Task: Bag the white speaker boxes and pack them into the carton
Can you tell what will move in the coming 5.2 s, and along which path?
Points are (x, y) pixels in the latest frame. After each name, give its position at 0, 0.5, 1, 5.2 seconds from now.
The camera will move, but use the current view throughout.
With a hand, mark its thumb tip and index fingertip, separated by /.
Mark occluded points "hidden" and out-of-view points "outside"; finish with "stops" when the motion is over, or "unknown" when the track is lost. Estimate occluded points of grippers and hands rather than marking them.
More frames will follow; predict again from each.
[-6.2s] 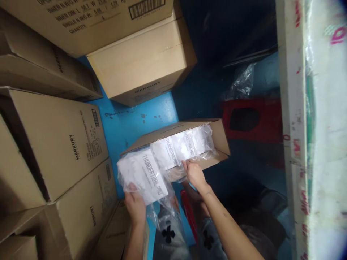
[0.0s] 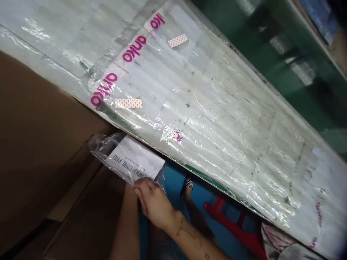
narrow brown cardboard carton: (76, 191) (76, 191) (76, 191) (165, 174)
right hand: (135, 193)/(132, 194) (142, 187)/(143, 171) (139, 173)/(146, 153) (177, 168)/(180, 170)

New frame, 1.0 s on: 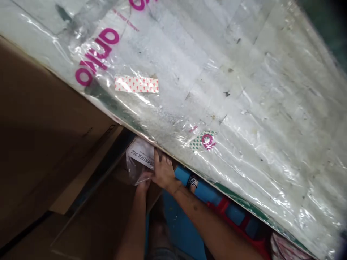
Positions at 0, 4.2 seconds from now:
narrow brown cardboard carton: (87, 172) (170, 173)
left hand: (147, 165)/(149, 164) (156, 155)/(154, 148)
right hand: (145, 172)/(153, 151) (187, 170)/(190, 172)

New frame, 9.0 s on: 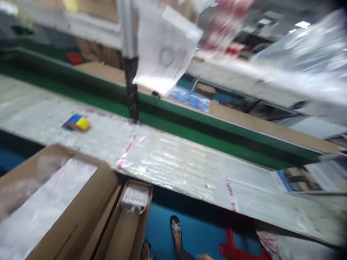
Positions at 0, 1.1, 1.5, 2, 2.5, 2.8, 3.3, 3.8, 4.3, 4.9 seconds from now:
white speaker box: hidden outside outside (334, 172) (300, 157) stops
clear plastic bag: hidden hidden hidden hidden (346, 89) outside hidden outside outside outside
right hand: (188, 197)/(190, 190) outside outside unknown

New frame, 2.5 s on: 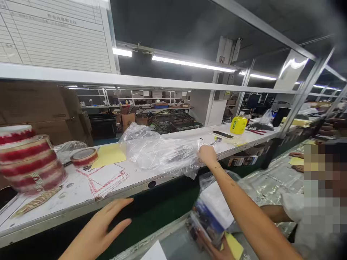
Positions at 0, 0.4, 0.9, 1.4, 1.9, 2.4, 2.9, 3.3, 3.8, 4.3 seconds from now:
clear plastic bag: (176, 153) (181, 144) (207, 134) (228, 215) (186, 208) (187, 204) (209, 204) (205, 248) outside hidden
left hand: (126, 221)/(132, 201) (180, 164)/(174, 148) (182, 163)/(179, 149) (226, 230)/(217, 197) (178, 180)/(180, 183) (184, 174)/(184, 179) (190, 171)/(191, 175) (162, 239)/(169, 225) unknown
right hand: (199, 152)/(201, 152) (195, 133)/(195, 137) (227, 106)/(230, 113) (246, 213)/(236, 220) (212, 149)/(215, 150) (201, 152)/(199, 155) (225, 158)/(218, 152) (218, 200)/(208, 192) (176, 242)/(185, 226) outside

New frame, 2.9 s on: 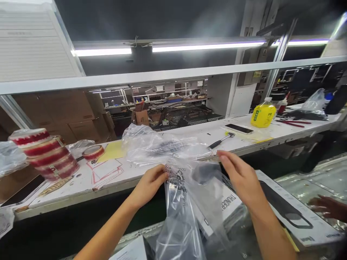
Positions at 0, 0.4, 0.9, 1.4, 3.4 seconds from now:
clear plastic bag: (184, 213) outside outside hidden hidden
left hand: (170, 174)/(173, 178) (116, 243)/(130, 229) unknown
right hand: (215, 161)/(213, 153) (195, 211)/(197, 197) (116, 252)/(139, 236) outside unknown

